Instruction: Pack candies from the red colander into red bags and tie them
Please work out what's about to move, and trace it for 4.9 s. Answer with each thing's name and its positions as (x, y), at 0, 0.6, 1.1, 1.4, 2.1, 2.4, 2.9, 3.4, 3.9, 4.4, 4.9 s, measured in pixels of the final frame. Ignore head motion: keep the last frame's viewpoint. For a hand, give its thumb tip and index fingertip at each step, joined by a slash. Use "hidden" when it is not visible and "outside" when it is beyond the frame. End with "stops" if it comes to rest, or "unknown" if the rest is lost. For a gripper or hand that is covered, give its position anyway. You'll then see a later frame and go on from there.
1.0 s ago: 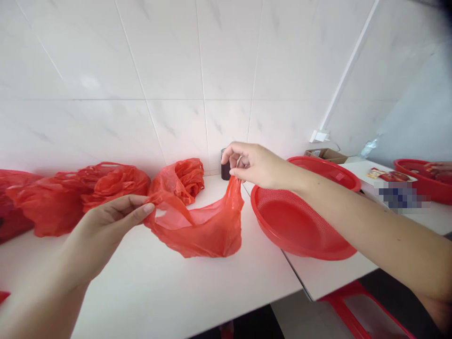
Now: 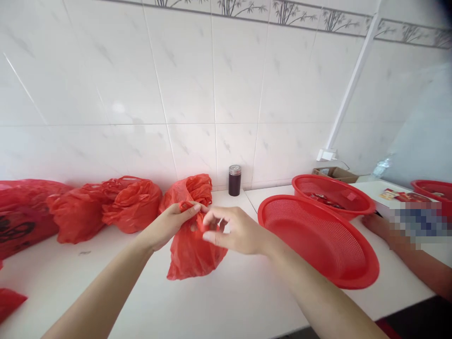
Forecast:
red plastic bag: (196, 247) (202, 270) (195, 259) (197, 258) (200, 248) (197, 251) (198, 250) (199, 249) (203, 245) (170, 255) outside
left hand: (201, 205)/(204, 219) (199, 225)/(206, 217) (166, 266)/(174, 260) (182, 241)/(187, 240) (187, 237)/(189, 238) (171, 242)/(177, 249) (174, 252)/(173, 269) (175, 253)/(175, 268) (193, 242)/(192, 236) (164, 242)/(166, 242) outside
right hand: (207, 230)/(207, 228) (206, 221)/(204, 228) (222, 225)/(219, 230) (209, 233)/(208, 236) (214, 226)/(215, 229) (219, 219)/(220, 223) (221, 218)/(220, 223) (221, 218)/(220, 223) (221, 219)/(221, 224) (223, 220)/(228, 217) (221, 223)/(225, 220)

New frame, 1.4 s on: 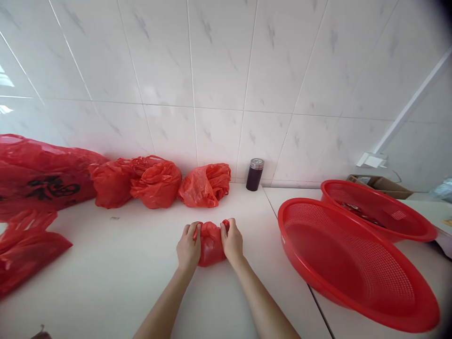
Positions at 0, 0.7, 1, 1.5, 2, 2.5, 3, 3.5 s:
red plastic bag: (210, 245) (212, 235) (210, 238) (212, 238) (212, 237) (217, 234) (186, 237) (31, 274)
left hand: (197, 226)/(202, 225) (202, 222)/(203, 224) (187, 224)/(192, 232) (189, 235)/(187, 249) (190, 235)/(189, 249) (209, 229)/(208, 223) (182, 224)/(183, 223) (40, 252)/(28, 252)
right hand: (224, 223)/(223, 226) (228, 217)/(229, 220) (235, 211)/(235, 215) (237, 211)/(235, 215) (237, 211)/(235, 215) (238, 212)/(236, 216) (239, 213)/(244, 211) (236, 216)/(241, 213)

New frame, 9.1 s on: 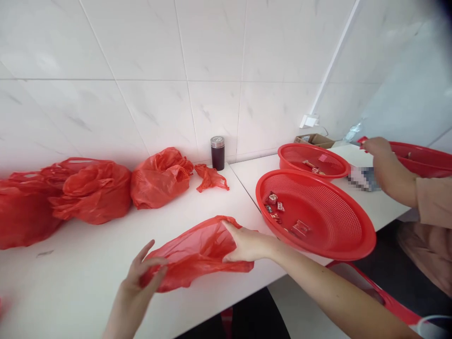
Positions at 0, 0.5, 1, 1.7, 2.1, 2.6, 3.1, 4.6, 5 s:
red plastic bag: (199, 252) (208, 246) (225, 243) (233, 229) (229, 231) (225, 234) (225, 234) (230, 228) (218, 238)
handful of wrapped candies: (274, 205) (274, 205) (274, 205) (272, 199) (279, 188) (211, 224) (222, 231) (228, 232) (228, 232)
red candy packet: (301, 229) (301, 229) (301, 229) (301, 229) (301, 229) (301, 229) (301, 229) (260, 183) (212, 235)
left hand: (166, 264)/(166, 260) (170, 270)/(173, 242) (187, 261)/(183, 237) (191, 252)/(187, 238) unknown
right hand: (226, 265)/(222, 218) (225, 238)/(226, 206) (293, 238)/(276, 205) (268, 209)/(265, 195) (276, 193)/(276, 190) (207, 237)/(210, 224) (221, 244)/(225, 231) (262, 190)/(258, 186) (243, 207)/(231, 195)

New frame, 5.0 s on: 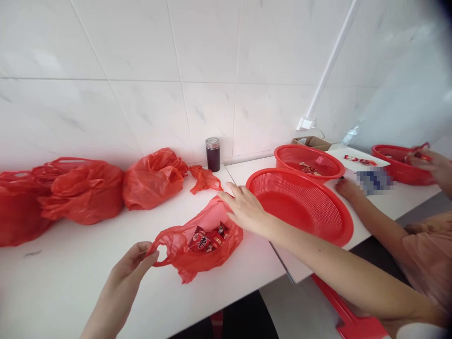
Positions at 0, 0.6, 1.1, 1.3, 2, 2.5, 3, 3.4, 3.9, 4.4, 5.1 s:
red plastic bag: (201, 243) (169, 235) (177, 236) (176, 243) (155, 242) (196, 230) (185, 237) (185, 235) (170, 232) (148, 245) (159, 241)
left hand: (161, 249)/(159, 252) (112, 201)/(112, 205) (150, 197)/(146, 174) (132, 241)/(121, 221) (173, 267)/(171, 256) (187, 251)/(185, 254) (158, 211)/(157, 211) (163, 196)/(166, 196) (122, 188)/(135, 195) (147, 163)/(162, 171) (170, 201)/(177, 206)
right hand: (232, 210)/(220, 199) (223, 174)/(225, 173) (204, 173)/(205, 160) (214, 233)/(219, 202) (194, 238)/(188, 218) (222, 224)/(217, 220) (200, 191)/(208, 179) (193, 187)/(200, 182) (209, 160)/(209, 162) (149, 182)/(145, 183) (174, 199)/(168, 196)

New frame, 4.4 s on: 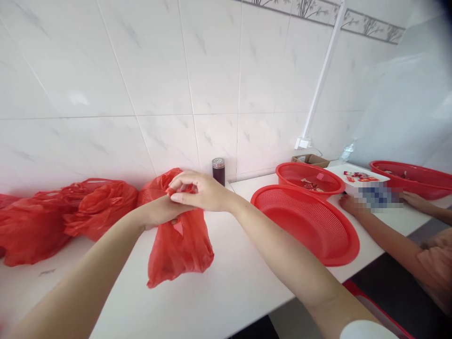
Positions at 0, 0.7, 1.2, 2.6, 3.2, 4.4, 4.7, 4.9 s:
red plastic bag: (180, 247) (189, 243) (194, 259) (204, 261) (196, 263) (198, 263) (198, 260) (199, 257)
left hand: (174, 181)/(182, 188) (191, 213)/(195, 218) (188, 222)/(196, 213) (179, 254)/(181, 265) (169, 261)/(175, 269) (182, 242)/(186, 249) (178, 242)/(182, 250) (179, 244)/(181, 248)
right hand: (178, 196)/(175, 197) (197, 210)/(192, 208) (198, 214)/(196, 220) (224, 219)/(223, 226) (217, 225)/(218, 229) (199, 243)/(205, 244) (205, 235)/(210, 243) (205, 233)/(208, 240)

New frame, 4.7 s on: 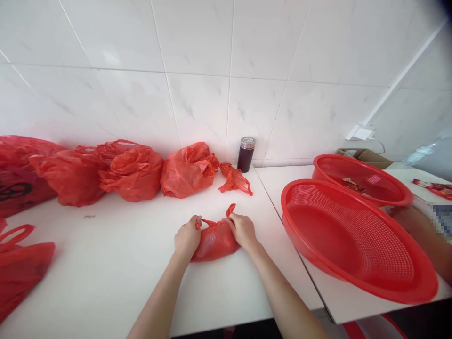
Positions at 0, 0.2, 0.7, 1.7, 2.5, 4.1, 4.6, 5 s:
red plastic bag: (215, 240) (215, 236) (216, 234) (59, 274) (5, 293) hidden hidden hidden
red plastic bag: (235, 180) (235, 180) (235, 180) (235, 180) (235, 180) (235, 180) (235, 180) (231, 191)
red plastic colander: (362, 181) (362, 181) (362, 181) hidden hidden (360, 170) (359, 185) (347, 200)
left hand: (197, 218)/(200, 226) (197, 220)/(199, 223) (192, 234)/(196, 243) (80, 243)/(74, 243) (6, 281)/outside unknown
right hand: (225, 218)/(229, 226) (225, 215)/(227, 223) (234, 207)/(229, 208) (234, 212)/(235, 209) (231, 216)/(232, 213) (377, 179)/(382, 181) (446, 201)/outside unknown

